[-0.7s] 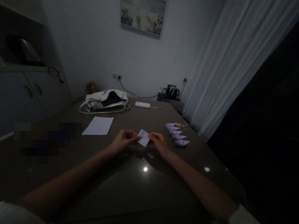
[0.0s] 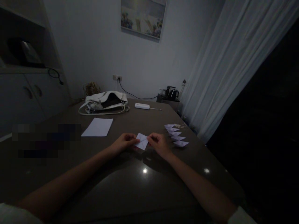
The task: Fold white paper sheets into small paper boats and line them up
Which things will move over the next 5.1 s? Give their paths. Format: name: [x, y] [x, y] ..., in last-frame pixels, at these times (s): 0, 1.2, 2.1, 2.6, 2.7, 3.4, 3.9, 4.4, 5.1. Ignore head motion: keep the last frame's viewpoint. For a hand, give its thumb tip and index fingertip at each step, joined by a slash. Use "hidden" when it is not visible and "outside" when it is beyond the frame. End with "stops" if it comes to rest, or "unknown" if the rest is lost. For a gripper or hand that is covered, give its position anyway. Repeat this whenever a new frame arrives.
left hand: [142, 140]/[139, 142] [142, 141]/[141, 142] [141, 143]/[141, 138] [141, 147]/[145, 138] [141, 147]/[144, 138] [139, 145]/[144, 137] [140, 146]/[144, 143] stops
right hand: [147, 137]/[148, 142] [145, 137]/[148, 143] [143, 143]/[142, 137] [142, 145]/[141, 139] [142, 145]/[141, 139] [143, 145]/[141, 138] [142, 148]/[140, 143] [142, 149]/[140, 145] [142, 150]/[141, 145]

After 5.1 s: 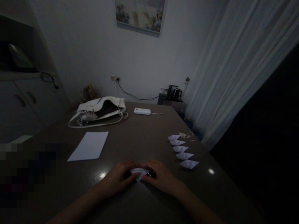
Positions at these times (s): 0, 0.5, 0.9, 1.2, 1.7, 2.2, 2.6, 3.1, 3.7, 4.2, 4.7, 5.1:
right hand: [141, 179]/[140, 170] [141, 176]/[139, 169] [143, 170]/[139, 166] [145, 168]/[141, 165] [145, 168]/[142, 166] [144, 166]/[141, 162] [144, 166]/[141, 163] [145, 165]/[144, 160] [145, 165]/[144, 162] stops

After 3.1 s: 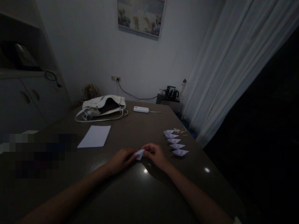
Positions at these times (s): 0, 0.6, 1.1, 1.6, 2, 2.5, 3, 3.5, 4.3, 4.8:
left hand: [139, 156]/[142, 153] [139, 156]/[142, 153] [138, 156]/[142, 153] [138, 156]/[141, 154] [138, 156]/[142, 154] [138, 156]/[141, 155] [138, 156]/[142, 154] [139, 157]/[143, 155] [138, 157]/[142, 155] [138, 155]/[135, 159]
right hand: [143, 151]/[142, 149] [143, 151]/[142, 150] [143, 152]/[141, 150] [143, 150]/[142, 150] [143, 150]/[142, 151] [142, 152]/[141, 152] [142, 152]/[141, 152] [141, 154]/[140, 154] [142, 154]/[141, 155] [142, 153]/[143, 155]

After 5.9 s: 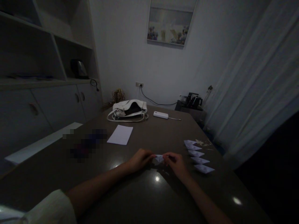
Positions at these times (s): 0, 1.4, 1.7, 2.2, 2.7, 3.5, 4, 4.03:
left hand: [156, 156]/[153, 162] [158, 163]/[154, 168] [158, 164]/[153, 169] [159, 163]/[156, 167] [158, 160]/[156, 165] [156, 156]/[152, 161] [156, 160]/[152, 165] [156, 161]/[152, 165]
right hand: [163, 156]/[161, 157] [160, 161]/[160, 163] [160, 161]/[159, 163] [160, 162]/[159, 164] [158, 165]/[158, 164] [161, 160]/[163, 164] [160, 162]/[161, 165] [160, 163]/[161, 166]

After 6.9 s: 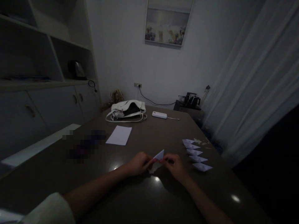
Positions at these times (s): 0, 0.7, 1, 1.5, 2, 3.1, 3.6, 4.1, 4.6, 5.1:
folded white paper: [158, 158] [156, 163] [155, 162] [157, 162] [157, 164] [158, 163] [157, 161] [156, 159] [159, 164] [158, 163]
left hand: [156, 160]/[150, 170] [156, 162]/[151, 168] [155, 161]/[150, 168] [156, 165]/[155, 168] [159, 169]/[157, 163] [159, 164]/[158, 162] [157, 158]/[158, 157] [155, 156]/[158, 155] [160, 166]/[158, 161] [158, 164]/[158, 164]
right hand: [159, 159]/[162, 164] [157, 164]/[161, 168] [157, 162]/[158, 164] [156, 165]/[157, 164] [156, 167]/[157, 165] [157, 163]/[159, 164] [159, 161]/[158, 156] [159, 161]/[157, 156] [162, 163]/[159, 162] [160, 165]/[156, 158]

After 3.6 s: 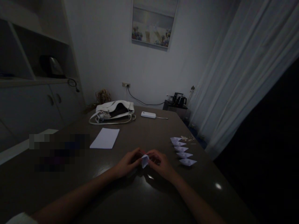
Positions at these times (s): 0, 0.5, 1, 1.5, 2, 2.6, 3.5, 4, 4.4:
left hand: [145, 159]/[146, 157] [143, 157]/[146, 156] [147, 166]/[147, 162] [146, 164]/[146, 165] [146, 163]/[147, 162] [145, 159]/[147, 158] [145, 161]/[144, 162] [145, 163]/[146, 163] [145, 164]/[144, 165]
right hand: [147, 161]/[146, 156] [147, 162]/[145, 156] [150, 163]/[147, 162] [148, 165]/[143, 159] [146, 166]/[143, 158] [146, 161]/[147, 159] [145, 167]/[148, 168] stops

